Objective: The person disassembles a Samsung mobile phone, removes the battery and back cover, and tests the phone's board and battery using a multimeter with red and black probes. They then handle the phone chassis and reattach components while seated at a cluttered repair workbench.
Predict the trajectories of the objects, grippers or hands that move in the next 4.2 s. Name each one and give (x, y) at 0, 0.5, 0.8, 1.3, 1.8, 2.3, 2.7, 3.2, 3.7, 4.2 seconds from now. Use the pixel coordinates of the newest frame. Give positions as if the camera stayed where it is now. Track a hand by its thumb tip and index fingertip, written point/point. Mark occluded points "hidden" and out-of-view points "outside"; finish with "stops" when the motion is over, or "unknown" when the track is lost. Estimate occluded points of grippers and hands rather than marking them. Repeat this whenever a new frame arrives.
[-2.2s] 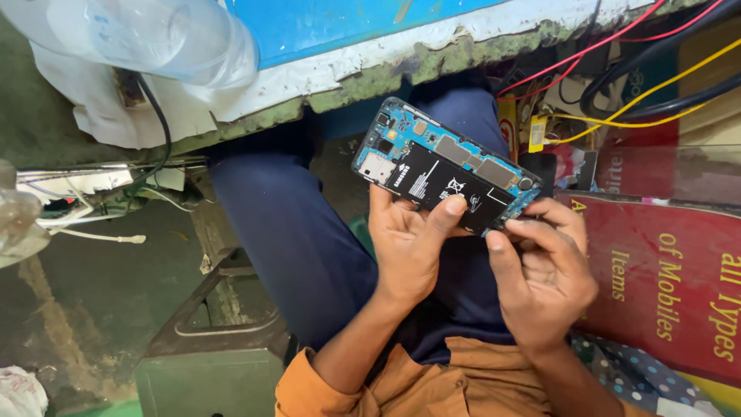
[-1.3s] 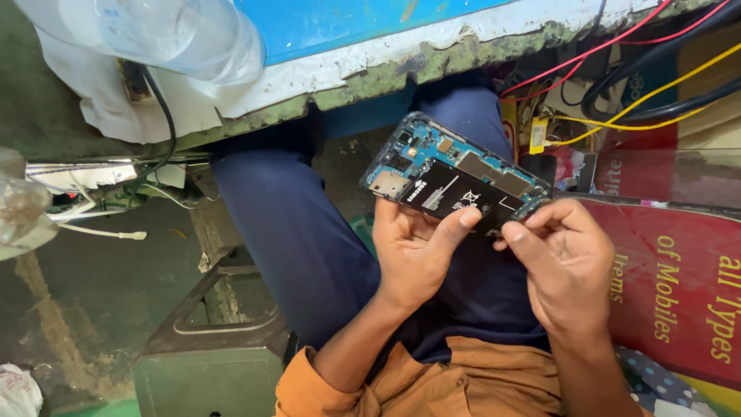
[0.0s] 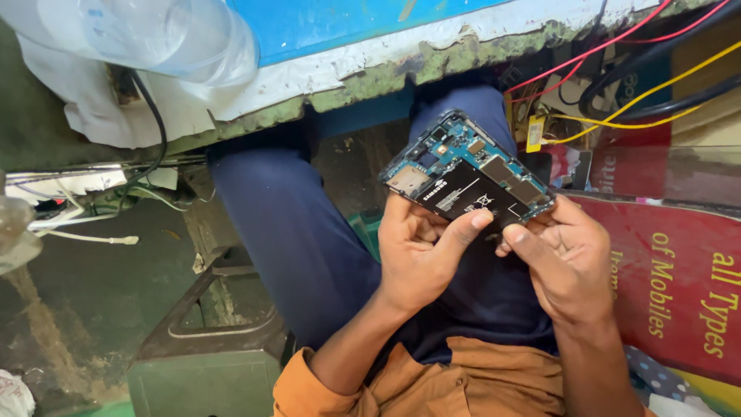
opened Samsung phone with blue circuit board and black battery: (467, 177) (462, 172) (466, 171) (459, 161) (443, 173) (436, 177) (426, 184) (434, 187) (433, 185) (440, 186)
left hand: (479, 216)/(448, 169) (471, 210)/(442, 163) (474, 211)/(447, 164) (467, 200)/(439, 149) (481, 203)/(470, 177) (468, 198)/(452, 166) (464, 196)/(440, 158) (475, 202)/(461, 180) (474, 203)/(457, 165) (476, 205)/(467, 181)
right hand: (514, 230)/(512, 194) (512, 237)/(515, 197) (514, 234)/(511, 203) (531, 222)/(510, 210) (507, 229)/(497, 213) (498, 229)/(488, 219) (480, 243)/(478, 217) (479, 244)/(481, 221) (481, 251)/(480, 221) (482, 245)/(481, 214)

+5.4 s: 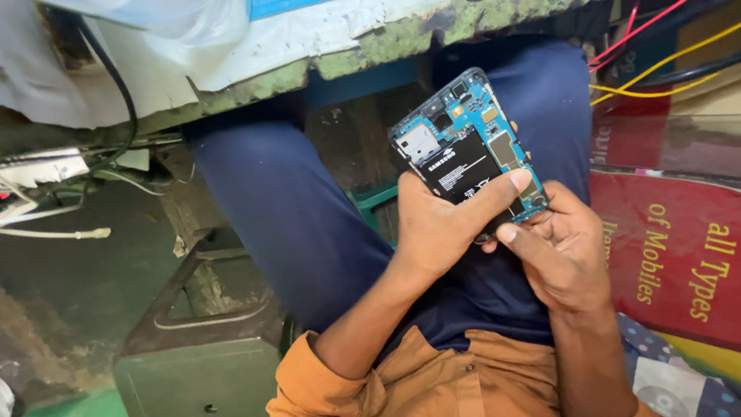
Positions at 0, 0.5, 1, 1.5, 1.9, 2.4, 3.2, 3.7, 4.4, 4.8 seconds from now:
opened Samsung phone with blue circuit board and black battery: (469, 155) (464, 142) (467, 146) (473, 145) (480, 150) (501, 142) (471, 142) (462, 158) (478, 188) (492, 200)
left hand: (518, 178)/(507, 145) (514, 160)/(502, 129) (521, 163)/(513, 137) (520, 166)/(514, 178) (523, 168)/(517, 166) (529, 168)/(520, 190) (512, 163)/(503, 156) (497, 148)/(488, 115) (514, 173)/(516, 154) (490, 146)/(517, 129)
right hand: (507, 229)/(509, 200) (512, 224)/(510, 198) (514, 224)/(513, 197) (512, 222)/(514, 200) (515, 228)/(517, 198) (517, 221)/(518, 188) (526, 217)/(510, 192) (525, 214)/(501, 203) (534, 211)/(531, 185) (532, 204)/(527, 184)

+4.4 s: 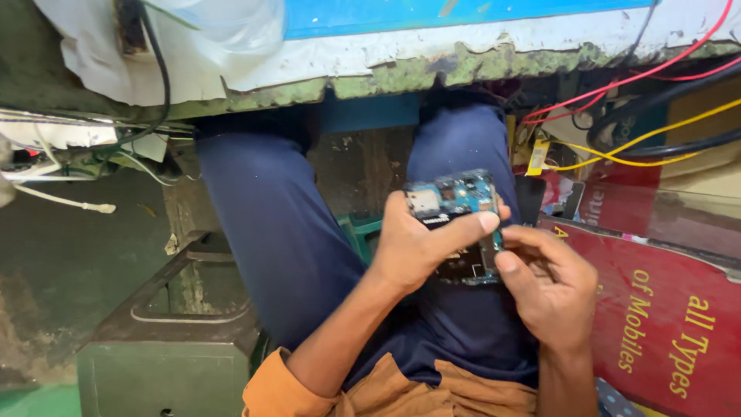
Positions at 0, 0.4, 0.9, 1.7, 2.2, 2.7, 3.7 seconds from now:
opened Samsung phone with blue circuit board and black battery: (455, 228) (466, 241) (468, 244) (460, 244) (457, 246) (458, 245) (484, 252)
left hand: (485, 218)/(490, 202) (465, 191)/(493, 180) (474, 198)/(491, 188) (485, 225)/(489, 205) (482, 228)/(482, 211) (482, 225)/(484, 205) (481, 235)/(500, 219)
right hand: (505, 257)/(505, 233) (504, 251)/(502, 232) (502, 251)/(498, 236) (489, 253)/(486, 240) (487, 260)/(483, 244) (488, 255)/(486, 242) (519, 262)/(508, 248)

